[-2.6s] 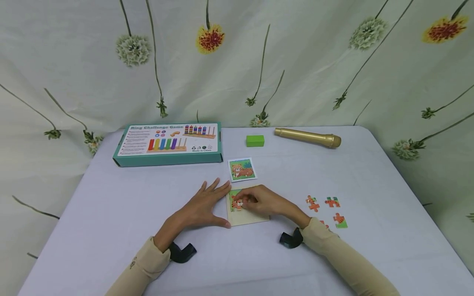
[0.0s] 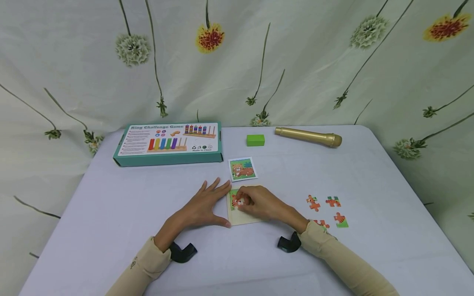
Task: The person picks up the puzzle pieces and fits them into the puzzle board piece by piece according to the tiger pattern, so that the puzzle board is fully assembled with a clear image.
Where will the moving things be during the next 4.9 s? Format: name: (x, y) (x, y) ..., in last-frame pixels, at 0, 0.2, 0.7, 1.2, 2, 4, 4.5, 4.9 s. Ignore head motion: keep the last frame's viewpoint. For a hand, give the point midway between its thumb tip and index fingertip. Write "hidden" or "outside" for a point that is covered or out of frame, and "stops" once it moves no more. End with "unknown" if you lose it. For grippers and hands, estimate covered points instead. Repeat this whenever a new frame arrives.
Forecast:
orange tiger body puzzle piece: (313, 203) (313, 203) (313, 203) (313, 203) (313, 202) (289, 198) (273, 197) (258, 199)
right hand: (229, 204) (229, 204) (245, 201) (286, 197) (303, 202) (281, 194) (264, 192) (250, 194)

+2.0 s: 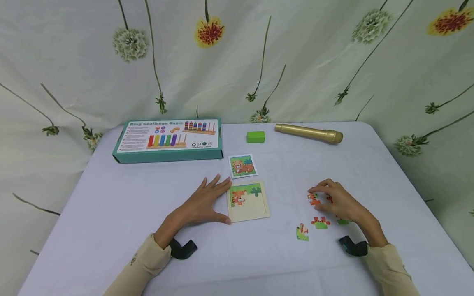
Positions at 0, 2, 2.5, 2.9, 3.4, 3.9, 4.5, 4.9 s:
orange tiger body puzzle piece: (314, 199) (290, 196) (273, 195) (259, 197) (249, 199) stops
right hand: (303, 199) (281, 191) (265, 190) (251, 192) (241, 194) stops

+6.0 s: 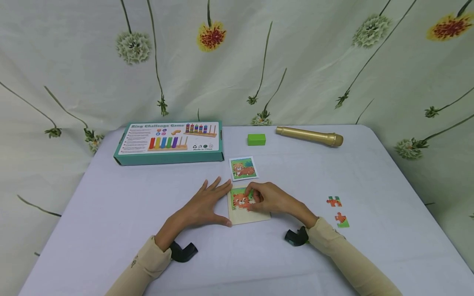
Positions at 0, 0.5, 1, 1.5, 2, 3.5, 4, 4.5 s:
right hand: (238, 202) (237, 202) (238, 203) (238, 202) (251, 195) (319, 195) (324, 200) (325, 202)

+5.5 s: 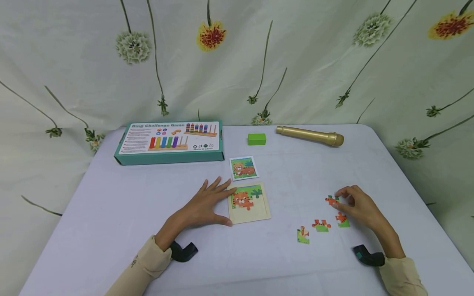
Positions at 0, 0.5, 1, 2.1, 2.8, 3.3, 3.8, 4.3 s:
orange and teal puzzle piece: (333, 200) (331, 200) (303, 193) (259, 197) (257, 199) stops
right hand: (325, 200) (323, 199) (297, 193) (254, 197) (251, 198) stops

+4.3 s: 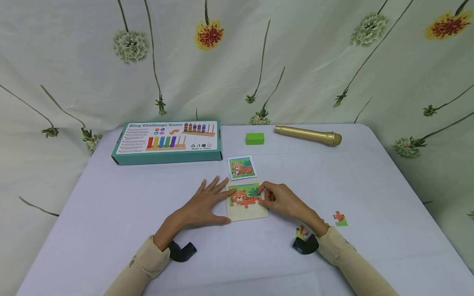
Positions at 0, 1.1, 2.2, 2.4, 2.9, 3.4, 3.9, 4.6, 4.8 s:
green tiger paw puzzle piece: (301, 233) (301, 233) (301, 233) (301, 233) (301, 233) (301, 234) (298, 231) (292, 219) (288, 215)
right hand: (250, 199) (249, 198) (280, 221) (284, 225) (290, 235) (291, 234) (290, 230) (283, 215) (279, 211)

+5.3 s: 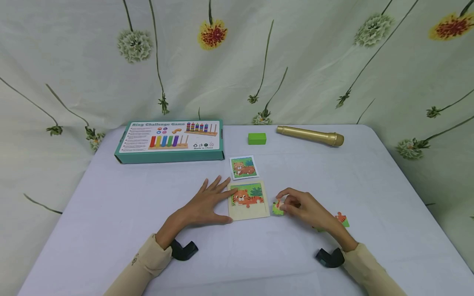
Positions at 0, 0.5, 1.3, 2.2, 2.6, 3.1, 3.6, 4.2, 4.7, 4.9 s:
green tiger paw puzzle piece: (278, 208) (261, 208) (240, 208) stops
right hand: (269, 204) (253, 203) (231, 203) (230, 206) (229, 206) (230, 206) (231, 207) (235, 203) (270, 207) (284, 210)

